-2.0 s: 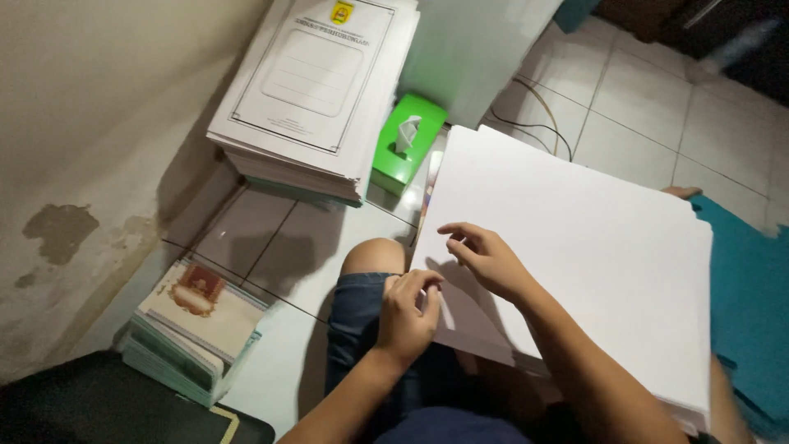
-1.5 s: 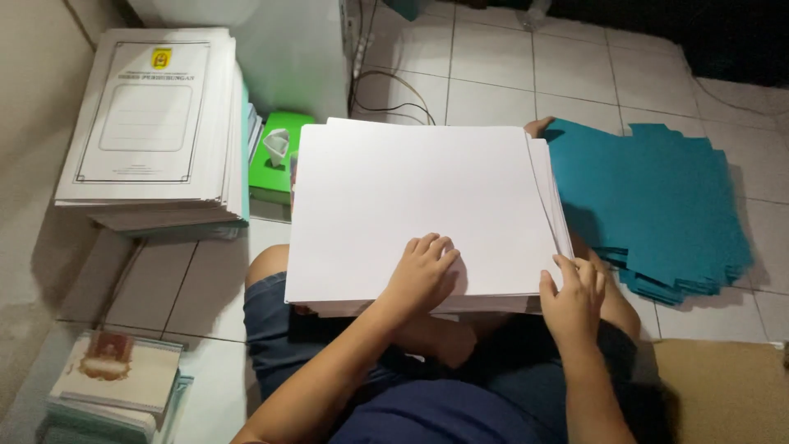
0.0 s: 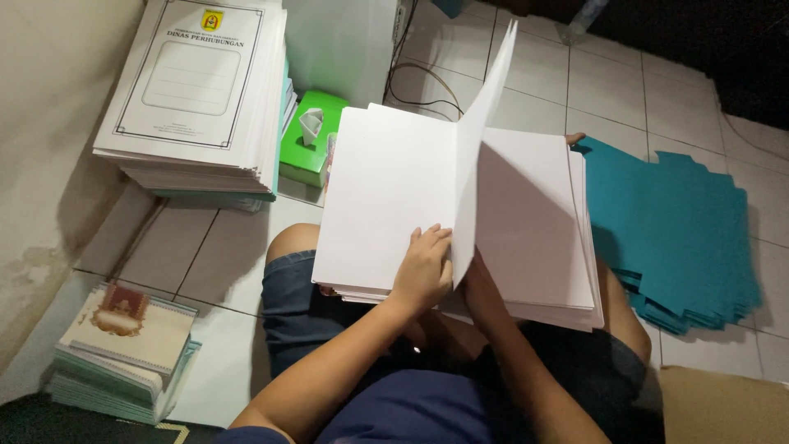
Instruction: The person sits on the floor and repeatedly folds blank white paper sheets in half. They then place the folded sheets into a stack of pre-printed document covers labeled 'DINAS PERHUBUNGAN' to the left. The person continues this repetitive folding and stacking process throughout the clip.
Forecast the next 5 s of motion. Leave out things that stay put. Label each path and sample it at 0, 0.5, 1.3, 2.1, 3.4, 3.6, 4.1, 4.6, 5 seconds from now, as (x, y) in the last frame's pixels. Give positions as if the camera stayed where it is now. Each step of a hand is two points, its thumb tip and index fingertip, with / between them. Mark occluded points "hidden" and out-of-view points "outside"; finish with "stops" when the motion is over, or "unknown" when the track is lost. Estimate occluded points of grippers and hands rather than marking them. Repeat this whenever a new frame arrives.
white printed folder cover sheet: (454, 197) (393, 189) (387, 195) (388, 195) (388, 195) (389, 195) (393, 196) (391, 197) (397, 201)
left hand: (445, 260)/(452, 239) (307, 231)/(326, 207) (426, 210)/(422, 184) (417, 203)/(416, 181) (419, 207)/(416, 183) (443, 217)/(445, 191) (475, 140)/(463, 112) (461, 191)/(459, 167) (450, 269)/(456, 240)
right hand: (463, 240)/(460, 221) (423, 276)/(431, 247) (425, 292)/(439, 255) (431, 137)/(446, 120) (425, 274)/(443, 240) (424, 273)/(442, 240) (430, 278)/(447, 239) (424, 277)/(441, 244) (478, 256)/(464, 236)

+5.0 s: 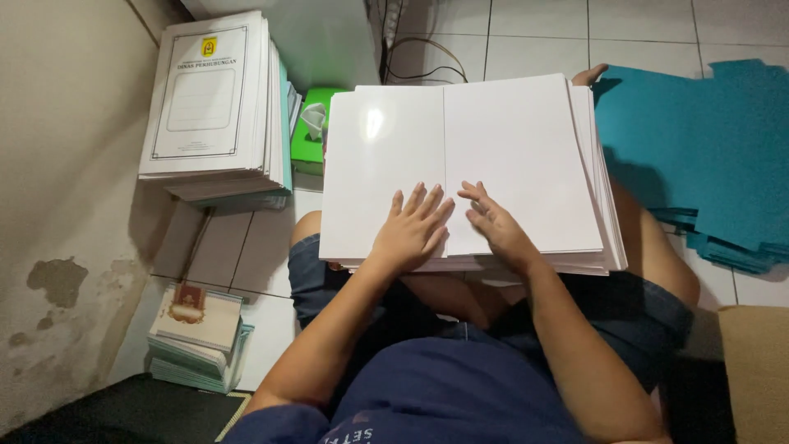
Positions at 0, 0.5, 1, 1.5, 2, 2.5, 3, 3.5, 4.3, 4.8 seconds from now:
white printed folder cover sheet: (385, 173) (381, 174) (377, 177) (370, 125) (296, 100) (188, 80) (199, 97) stops
white printed folder cover sheet: (518, 166) (518, 166) (518, 166) (518, 166) (518, 166) (518, 166) (518, 166) (518, 166) (454, 172) (456, 160)
left hand: (446, 230)/(453, 201) (448, 265)/(453, 230) (430, 254)/(435, 243) (243, 232)/(252, 235) (185, 195)/(189, 201) (118, 163)/(119, 158) (151, 174)/(114, 171) (445, 223)/(446, 221) (439, 221)/(449, 198) (439, 216)/(444, 197)
right hand: (463, 212)/(453, 195) (473, 203)/(473, 219) (475, 200)/(476, 215) (378, 246)/(395, 215) (334, 197)/(351, 155) (243, 117)/(248, 78) (240, 131)/(255, 103) (507, 200)/(519, 186) (595, 195)/(578, 180) (469, 223)/(471, 176)

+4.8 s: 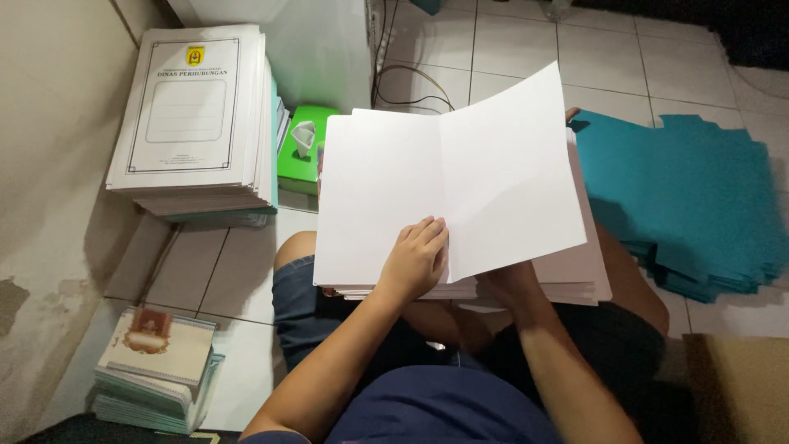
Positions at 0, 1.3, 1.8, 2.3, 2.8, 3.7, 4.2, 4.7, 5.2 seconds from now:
white printed folder cover sheet: (446, 191) (380, 196) (381, 215) (377, 208) (373, 203) (384, 179) (384, 170) (384, 176) (385, 178)
left hand: (442, 250)/(448, 232) (420, 206)/(423, 184) (414, 204)/(415, 180) (409, 202)/(411, 179) (453, 201)/(457, 178) (444, 177)/(442, 152) (438, 270)/(440, 239) (433, 276)/(434, 246) (340, 225)/(313, 220)
right hand: (475, 260)/(474, 212) (421, 278)/(432, 243) (414, 163)/(435, 136) (419, 176)/(435, 152) (428, 284)/(436, 249) (430, 286)/(439, 245) (446, 265)/(444, 255) (434, 278)/(437, 245) (424, 289)/(424, 255)

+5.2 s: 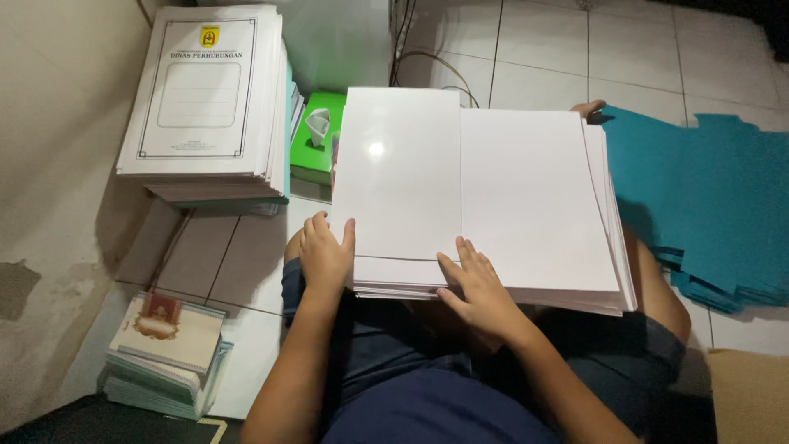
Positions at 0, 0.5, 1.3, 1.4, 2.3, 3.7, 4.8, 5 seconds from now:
white printed folder cover sheet: (399, 170) (399, 168) (384, 198) (380, 198) (378, 195) (232, 99) (202, 89) (202, 89)
left hand: (352, 222)/(325, 214) (344, 223)/(327, 223) (347, 254)/(320, 222) (405, 260)/(398, 231) (427, 304)/(418, 236) (130, 179)/(124, 175) (185, 179)/(134, 159) (246, 183)/(234, 176)
right hand: (438, 292)/(439, 256) (433, 277)/(433, 250) (433, 266)/(434, 241) (429, 267)/(433, 237) (418, 141)/(445, 119) (323, 184)/(315, 161) (243, 151)/(275, 121) (317, 220)/(322, 185)

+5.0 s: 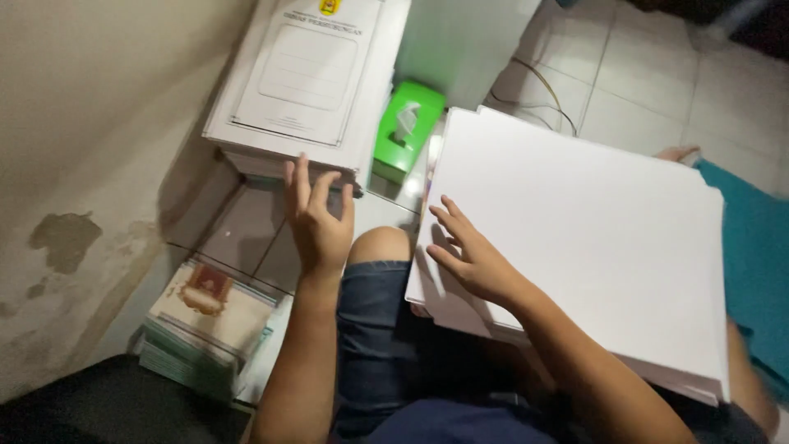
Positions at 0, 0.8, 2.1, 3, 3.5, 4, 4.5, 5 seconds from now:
white printed folder cover sheet: (573, 241) (512, 223) (473, 208) (474, 218) (470, 208) (468, 207) (467, 215) (478, 219)
left hand: (347, 188)/(337, 177) (578, 296)/(579, 293) (487, 229)/(480, 208) (541, 260)/(545, 231) (530, 257)/(541, 229) (558, 254)/(551, 218) (586, 159)/(584, 135) (580, 176)/(577, 148)
right hand: (424, 249)/(430, 207) (714, 363)/(753, 351) (529, 310)/(555, 273) (554, 162)/(569, 140) (542, 253)/(563, 220) (530, 332)/(546, 293) (540, 340)/(564, 296) (552, 334)/(557, 296)

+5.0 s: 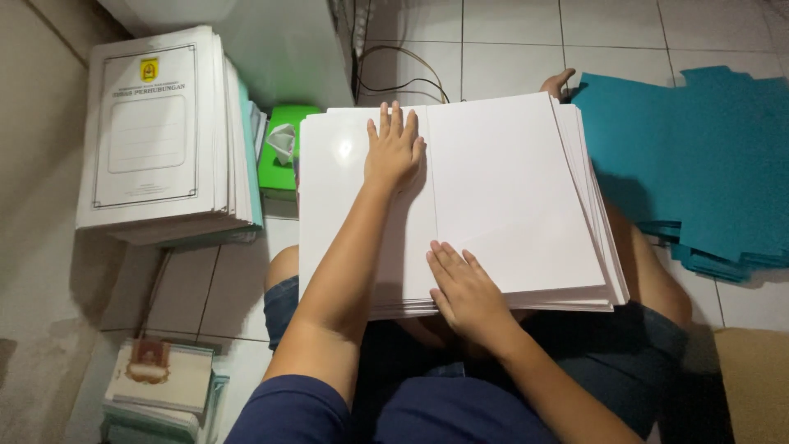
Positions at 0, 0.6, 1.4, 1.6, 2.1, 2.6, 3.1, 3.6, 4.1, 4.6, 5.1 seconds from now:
white printed folder cover sheet: (366, 207) (359, 216) (355, 220) (287, 233) (106, 151) (134, 135) (140, 140) (136, 129) stops
white printed folder cover sheet: (508, 195) (508, 195) (508, 195) (508, 195) (508, 195) (508, 195) (508, 195) (508, 195) (429, 198) (427, 197) (438, 188)
left hand: (420, 139)/(414, 114) (442, 317)/(448, 266) (434, 308)/(433, 285) (314, 285)/(323, 273) outside/(27, 235) (96, 216)/(48, 223) (122, 211)/(84, 202) (307, 256)/(312, 244) (441, 246)/(441, 218) (433, 253)/(431, 220) (428, 252)/(429, 222)
right hand: (430, 291)/(427, 254) (469, 260)/(458, 241) (489, 249)/(463, 240) (442, 264)/(463, 228) (205, 244)/(203, 174) (205, 210)/(200, 172) (189, 209)/(196, 167) (415, 239)/(422, 208) (556, 264)/(582, 246) (558, 265)/(587, 243) (542, 213)/(520, 201)

